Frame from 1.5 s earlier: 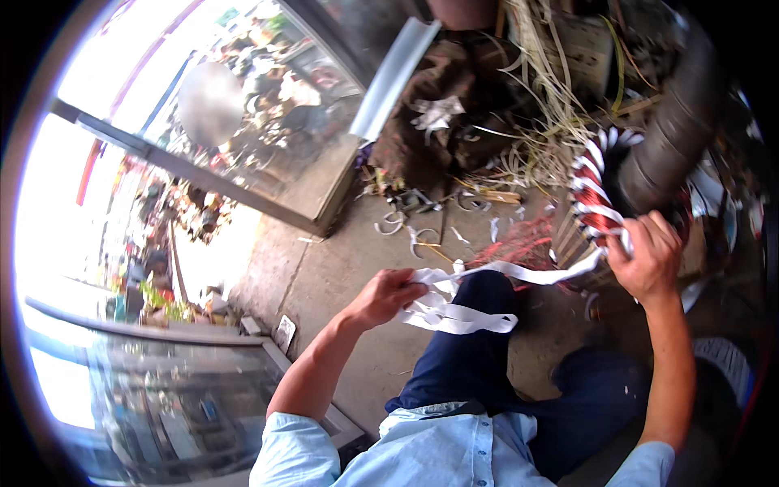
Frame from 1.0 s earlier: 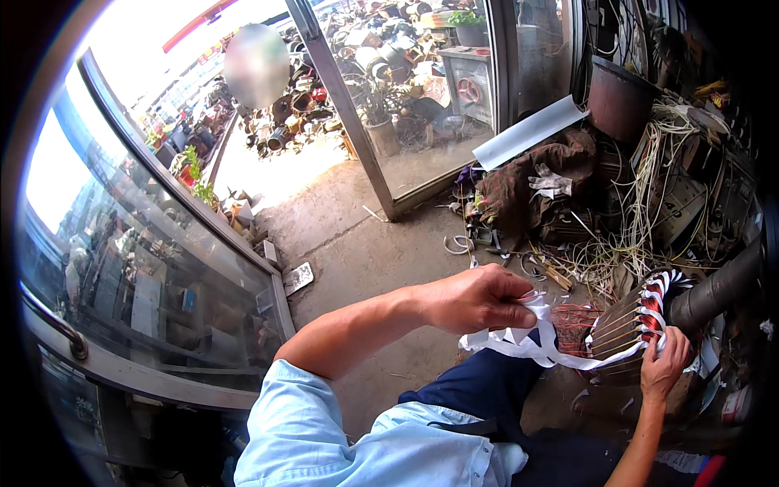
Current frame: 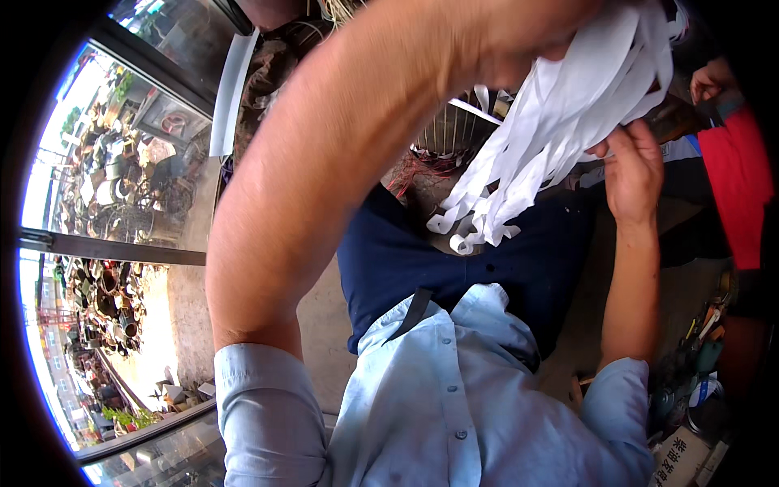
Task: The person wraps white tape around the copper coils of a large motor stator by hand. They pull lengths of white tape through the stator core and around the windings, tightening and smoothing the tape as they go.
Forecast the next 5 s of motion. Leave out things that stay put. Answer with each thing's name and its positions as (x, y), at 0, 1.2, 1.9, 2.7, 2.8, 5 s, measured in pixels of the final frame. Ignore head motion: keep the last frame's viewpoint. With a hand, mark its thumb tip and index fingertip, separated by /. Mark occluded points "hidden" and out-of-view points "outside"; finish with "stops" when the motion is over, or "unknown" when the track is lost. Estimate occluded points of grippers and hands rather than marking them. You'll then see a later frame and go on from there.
long white cloth tape: (566, 122) (464, 203) (435, 168) (481, 120) (481, 120) (379, 199)
thin copper wire needle: hidden (484, 174) (509, 75) (470, 50) (469, 52) hidden
left hand: (621, 12)/(616, 52) (441, 182)/(443, 181) (438, 126)/(427, 129) (471, 124)/(470, 127) (471, 125)/(471, 128) (412, 101)/(419, 113)
right hand: (609, 131)/(595, 118) (522, 193)/(524, 194) (540, 104)/(547, 91) (494, 38)/(503, 42) (492, 38)/(500, 41) (347, 352)/(349, 348)

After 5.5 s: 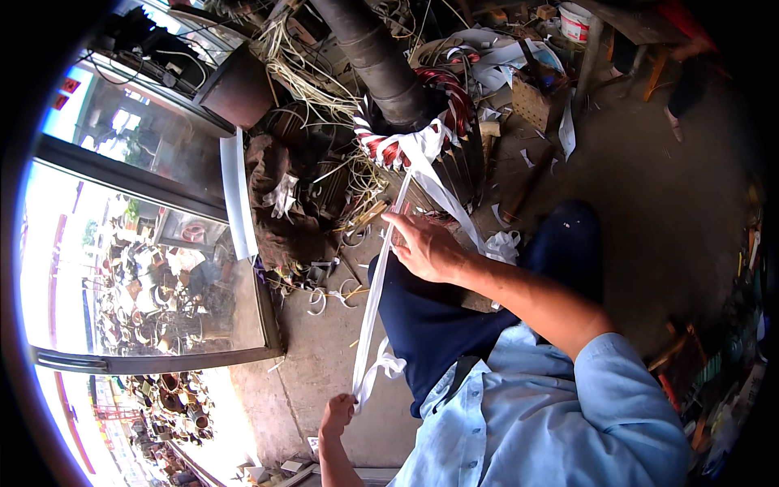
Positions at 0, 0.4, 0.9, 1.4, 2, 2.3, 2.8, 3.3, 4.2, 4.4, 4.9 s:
long white cloth tape: (375, 292) (413, 316) (396, 281) (377, 311) (385, 281) (394, 282) (373, 310) (399, 325) (363, 312) (374, 349) (373, 346)
left hand: (353, 400)/(356, 407) (358, 461)/(360, 466) (394, 204)/(404, 215) (355, 383)/(360, 386) (351, 382)/(357, 387) (394, 217)/(402, 224) (353, 371)/(358, 374) (364, 436)/(369, 441) (343, 338)/(349, 342) (362, 445)/(362, 450) (360, 322)/(367, 329)
right hand: (397, 249)/(388, 217) (390, 244)/(397, 245) (391, 447)/(394, 431) (392, 254)/(393, 244) (380, 308)/(378, 306) (397, 419)/(400, 416) (396, 273)/(399, 265) (381, 243)/(375, 245) (392, 299)/(391, 285) (382, 237)/(388, 230) (378, 373)/(379, 372)

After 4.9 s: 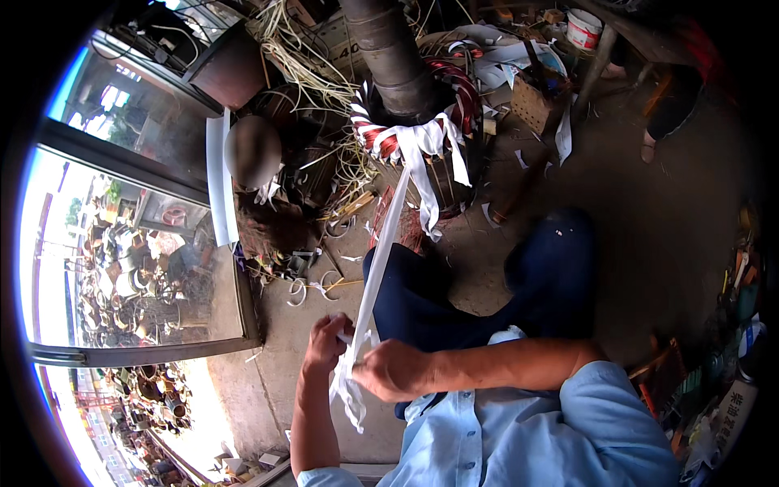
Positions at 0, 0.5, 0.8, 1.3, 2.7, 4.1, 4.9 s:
long white cloth tape: (357, 347) (396, 312) (380, 289) (369, 279) (364, 357) (418, 297) (411, 265)
thin copper wire needle: hidden hidden hidden hidden hidden (431, 230) (426, 107)
left hand: (343, 320)/(350, 327) (358, 257)/(367, 267) (371, 256)/(387, 263) (376, 255)/(380, 262) (328, 392)/(316, 390) (397, 254)/(396, 241) (394, 251)/(394, 244)
right hand: (363, 377)/(364, 375) (391, 375)/(397, 372) (386, 450)/(385, 444) (388, 414)/(388, 403) (497, 270)/(498, 248) (486, 198)/(488, 193) (454, 85)/(449, 84)

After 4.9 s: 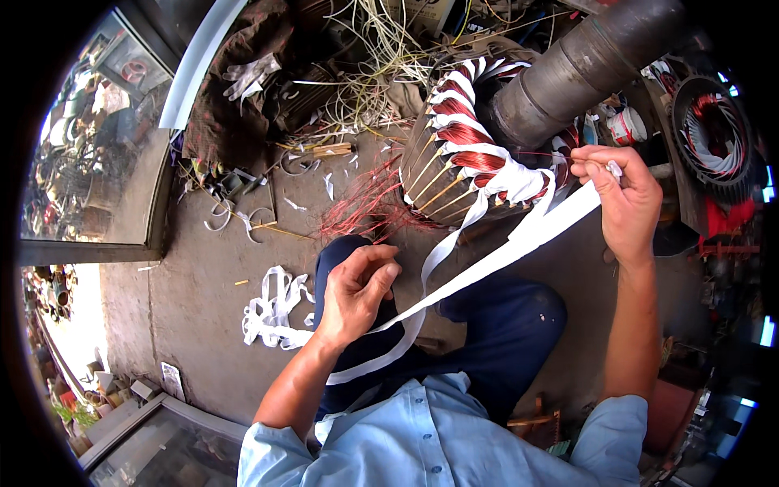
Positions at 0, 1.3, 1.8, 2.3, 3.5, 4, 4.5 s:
long white cloth tape: (420, 304) (413, 290) (418, 284) (403, 261) (275, 279) (340, 325) (319, 302)
thin copper wire needle: (544, 153) (527, 148) hidden hidden hidden hidden hidden
left hand: (394, 267)/(393, 253) (395, 269)/(396, 256) (441, 182)/(434, 153) (418, 184)/(424, 208) (150, 444)/(153, 443) (400, 206)/(409, 215) (288, 263)/(287, 273)
right hand: (591, 165)/(589, 160) (562, 144)/(556, 138) (517, 145)/(514, 129) (535, 155)/(537, 123) (329, 281)/(339, 281) (308, 381)/(313, 376) (373, 288)/(384, 254)

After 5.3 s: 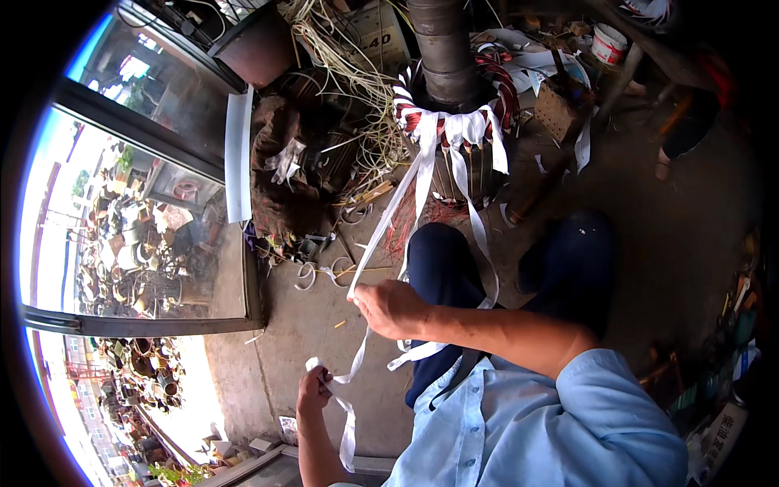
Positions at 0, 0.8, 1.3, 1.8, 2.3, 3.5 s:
long white cloth tape: (362, 274) (360, 308) (356, 302) (409, 264) (351, 303) (409, 235)
left hand: (321, 372)/(325, 376) (325, 334)/(327, 338) (291, 453)/(295, 455) (413, 183)/(419, 195) (316, 353)/(318, 356) (409, 184)/(417, 191)
right hand: (361, 306)/(360, 301) (382, 282)/(386, 268) (383, 194)/(370, 199) (385, 414)/(389, 409) (377, 292)/(382, 268) (388, 387)/(388, 376)

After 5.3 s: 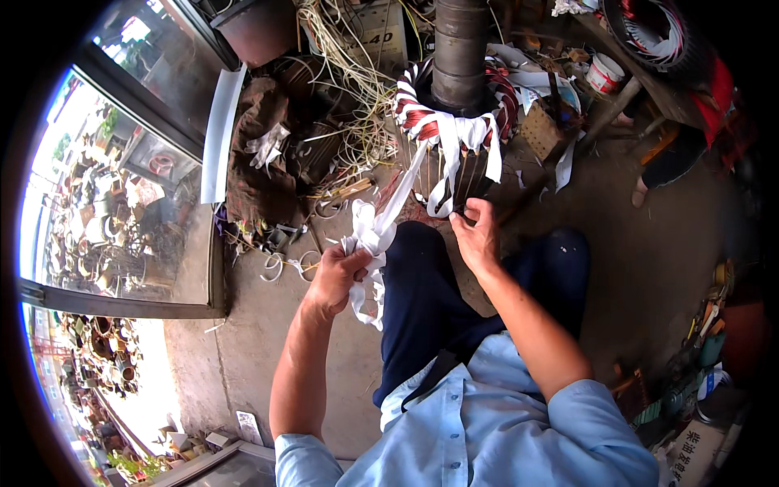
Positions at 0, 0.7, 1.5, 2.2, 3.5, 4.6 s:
long white cloth tape: (371, 237) (350, 272) (336, 328) (340, 327) (333, 334) (310, 348)
left hand: (370, 250)/(372, 255) (363, 281)/(365, 285) (343, 343)/(344, 345) (344, 347)/(346, 347) (332, 362)/(331, 364) (287, 370)/(287, 372)
right hand: (450, 214)/(464, 206) (450, 97)/(429, 86) (476, 71)/(475, 59) (452, 92)/(443, 74) (467, 96)/(452, 72) (442, 100)/(439, 96)

